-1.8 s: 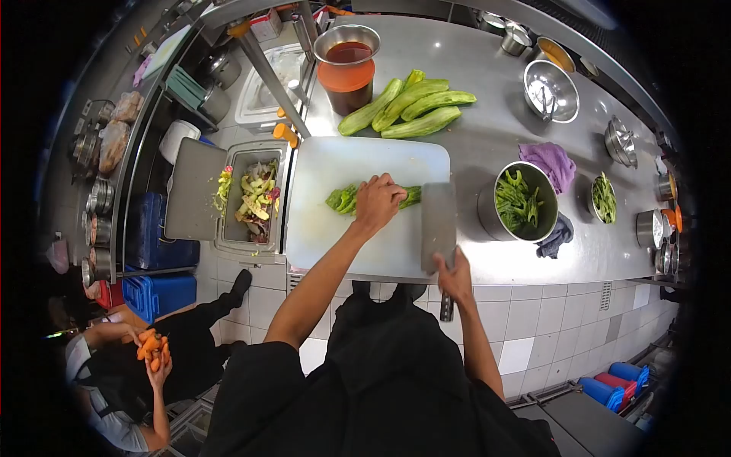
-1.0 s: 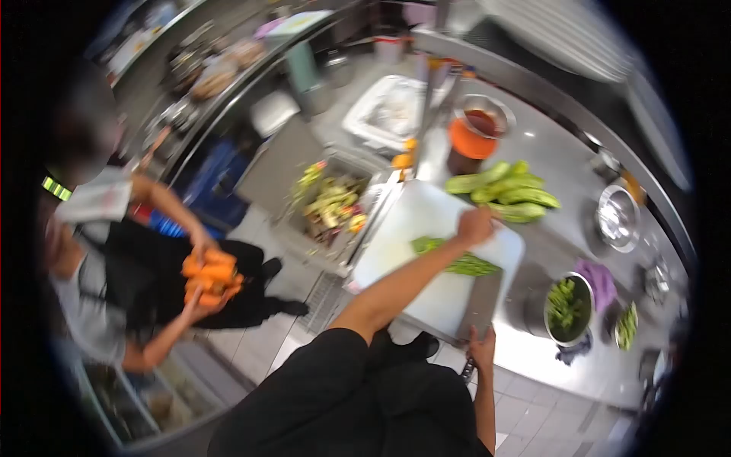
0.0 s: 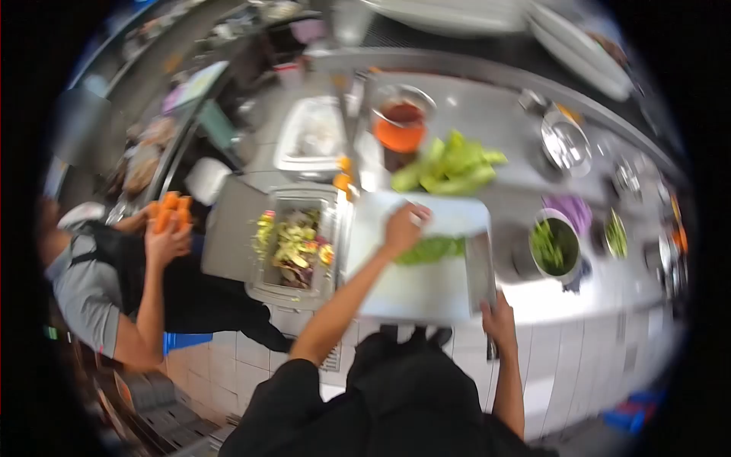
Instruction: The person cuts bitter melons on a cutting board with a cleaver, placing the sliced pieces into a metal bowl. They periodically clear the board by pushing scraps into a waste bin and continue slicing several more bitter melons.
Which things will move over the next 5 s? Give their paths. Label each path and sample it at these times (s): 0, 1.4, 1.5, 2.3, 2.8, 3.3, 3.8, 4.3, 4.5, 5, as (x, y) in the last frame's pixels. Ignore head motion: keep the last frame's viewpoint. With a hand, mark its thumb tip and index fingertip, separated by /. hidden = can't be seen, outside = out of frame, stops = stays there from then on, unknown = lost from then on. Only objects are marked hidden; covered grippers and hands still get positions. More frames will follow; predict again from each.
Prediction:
steel cleaver: (480, 272) (479, 305) (486, 304) (467, 273) (567, 292) (556, 300) (506, 265) (435, 265) (413, 257) (415, 280)
sliced bitter melon pieces: (429, 249) (432, 252) (437, 251) (465, 243) (572, 241) hidden hidden hidden hidden hidden
bitter melon half: (463, 182) (463, 182) (463, 182) (463, 182) (463, 182) (471, 184) (426, 243) (417, 248) (427, 246) (427, 247)
left hand: (428, 219)/(425, 215) (469, 248)/(469, 247) (459, 243)/(458, 241) (473, 250)/(470, 232) (578, 240)/(577, 221) (473, 187)/(472, 182) (442, 249)/(442, 254) (382, 259)/(381, 257) stops
right hand: (484, 301)/(488, 291) (483, 329)/(484, 325) (487, 328)/(489, 324) (462, 287)/(469, 282) (556, 315)/(558, 313) (543, 331)/(549, 322) (504, 300)/(506, 292) (439, 292)/(442, 290) (414, 281)/(419, 280) (420, 305)/(425, 299)

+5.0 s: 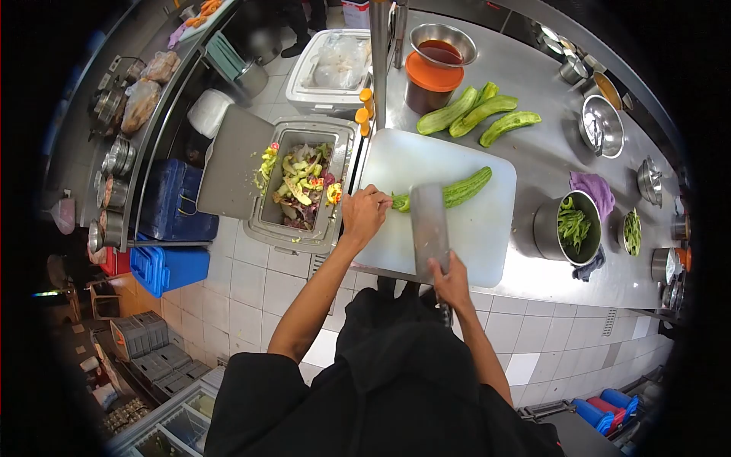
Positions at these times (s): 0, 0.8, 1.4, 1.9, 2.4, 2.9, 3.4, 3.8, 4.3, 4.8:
steel cleaver: (429, 231) (452, 214) (444, 245) (456, 218) (499, 231) (472, 195) (483, 226) (478, 193) (492, 245) (481, 218)
left hand: (389, 203)/(389, 203) (404, 206)/(404, 206) (413, 206)/(413, 205) (433, 207)/(432, 207) (456, 208)/(454, 190) (442, 204)/(442, 203) (442, 205)/(441, 204) (450, 205)/(450, 204) (453, 206)/(452, 200) (447, 209)/(446, 191)
right hand: (432, 259)/(437, 253) (451, 242)/(455, 237) (448, 271)/(454, 263) (459, 242)/(464, 234) (496, 264)/(497, 261) (467, 224)/(473, 222) (482, 257)/(484, 253) (478, 222)/(480, 220) (495, 276)/(499, 264) (481, 245)/(485, 242)

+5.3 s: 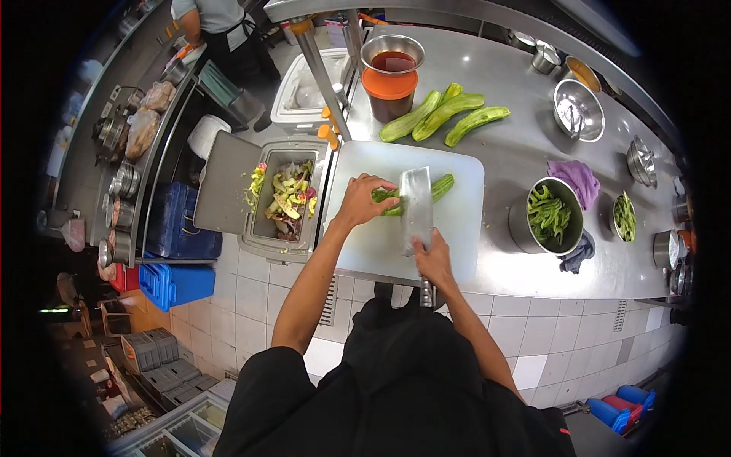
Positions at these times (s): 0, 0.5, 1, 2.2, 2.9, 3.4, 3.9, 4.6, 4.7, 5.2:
steel cleaver: (417, 210) (405, 252) (455, 258) (431, 234) (437, 235) (482, 234) (478, 242) (479, 244) (477, 244) (470, 225)
left hand: (397, 202)/(393, 190) (387, 207)/(385, 196) (436, 192)/(429, 177) (424, 211)/(423, 210) (411, 211)/(402, 197) (403, 220)/(400, 194) (403, 222)/(399, 200) (379, 228)/(379, 215) (396, 222)/(395, 206) (429, 209)/(430, 201)
right hand: (414, 241)/(422, 237) (409, 281)/(419, 275) (455, 290)/(462, 283) (433, 257)/(441, 250) (443, 259)/(448, 248) (477, 259)/(482, 254) (471, 266)/(476, 265) (468, 270)/(477, 261) (468, 270)/(473, 269) (463, 252)/(468, 252)

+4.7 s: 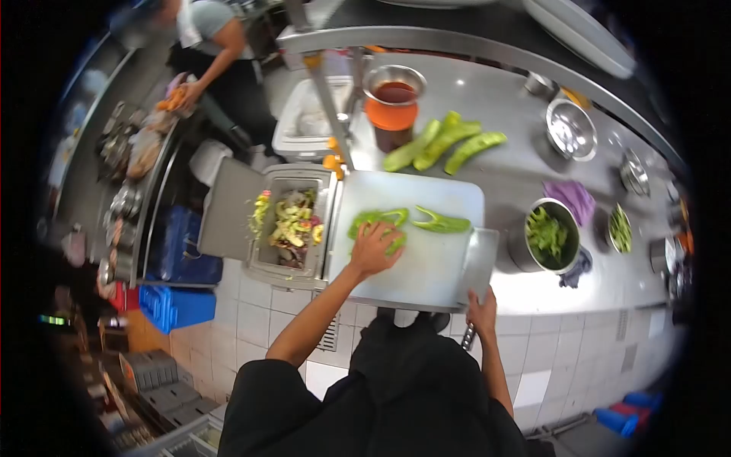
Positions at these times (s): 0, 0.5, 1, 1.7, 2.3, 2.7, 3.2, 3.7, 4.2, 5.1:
steel cleaver: (479, 266) (472, 250) (459, 232) (470, 248) (438, 277) (472, 234) (452, 279) (475, 236) (456, 257) (477, 233)
left hand: (402, 249)/(401, 234) (433, 236)/(433, 228) (432, 234)/(431, 233) (429, 231)/(428, 232) (425, 229)/(424, 230) (445, 233)/(444, 234) (429, 225)/(427, 226) (446, 237)/(447, 224) (443, 232)/(445, 231) (453, 231)/(451, 229)
right hand: (471, 292)/(476, 291) (466, 275)/(470, 275) (451, 257)/(455, 257) (466, 272)/(471, 271) (443, 301)/(449, 294) (472, 258)/(475, 257) (458, 303)/(462, 293) (473, 262)/(478, 258) (458, 281)/(465, 273) (477, 256)/(484, 256)

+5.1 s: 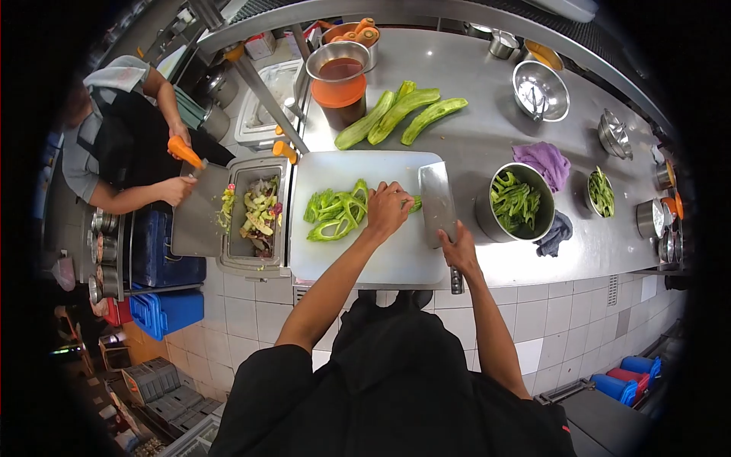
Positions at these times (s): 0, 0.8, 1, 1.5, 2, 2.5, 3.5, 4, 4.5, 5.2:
steel cleaver: (437, 205) (448, 247) (434, 225) (395, 212) (397, 218) (472, 216) (592, 270) (594, 275) (576, 262) (485, 249)
bitter melon half: (352, 210) (358, 205) (352, 204) (374, 196) (379, 202) (463, 188) (455, 206) (529, 199) hidden hidden
left hand: (411, 204)/(409, 203) (339, 193)/(332, 183) (345, 222)/(327, 192) (390, 206)/(374, 182) (392, 216)/(378, 196) (480, 211)/(478, 188) (463, 214)/(450, 195) (551, 215)/(540, 208) (393, 115)/(391, 112) (394, 112)/(392, 108)
right hand: (438, 229)/(447, 229) (442, 273)/(448, 269) (430, 250)/(436, 247) (390, 237)/(399, 232) (391, 249)/(399, 241) (457, 247)/(465, 240) (579, 290)/(580, 290) (583, 296)/(582, 295) (566, 290)/(566, 288) (484, 288)/(489, 288)

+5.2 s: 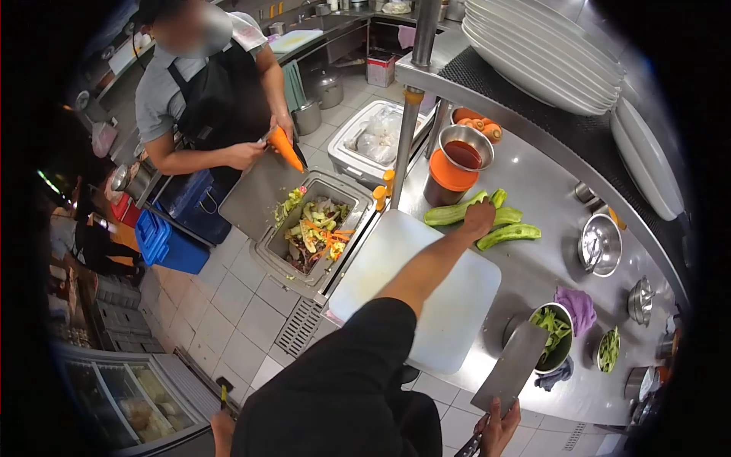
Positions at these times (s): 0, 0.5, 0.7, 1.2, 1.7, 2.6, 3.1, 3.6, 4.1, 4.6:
steel cleaver: (512, 368) (494, 335) (485, 326) (422, 297) (395, 329) (423, 329) (432, 305) (451, 287) (462, 338) (460, 300)
bitter melon half: (498, 216) (448, 264) (445, 269) (442, 287) (435, 288) (441, 283) (443, 281) (437, 285) (439, 282) (433, 296)
left hand: (486, 216)/(485, 211) (424, 291)/(428, 270) (423, 286)/(431, 268) (392, 289)/(392, 286) (386, 285)/(386, 284) (395, 293)/(396, 292) (412, 296)/(412, 297) (421, 297)/(421, 297) (436, 292)/(435, 283) (428, 302)/(428, 296)
right hand: (497, 398)/(498, 398) (480, 365)/(482, 365) (471, 352)/(472, 354) (411, 321)/(416, 321) (389, 351)/(396, 346) (420, 353)/(428, 346) (430, 330)/(436, 324) (450, 313)/(454, 308) (457, 366)/(462, 358) (451, 321)/(456, 323)

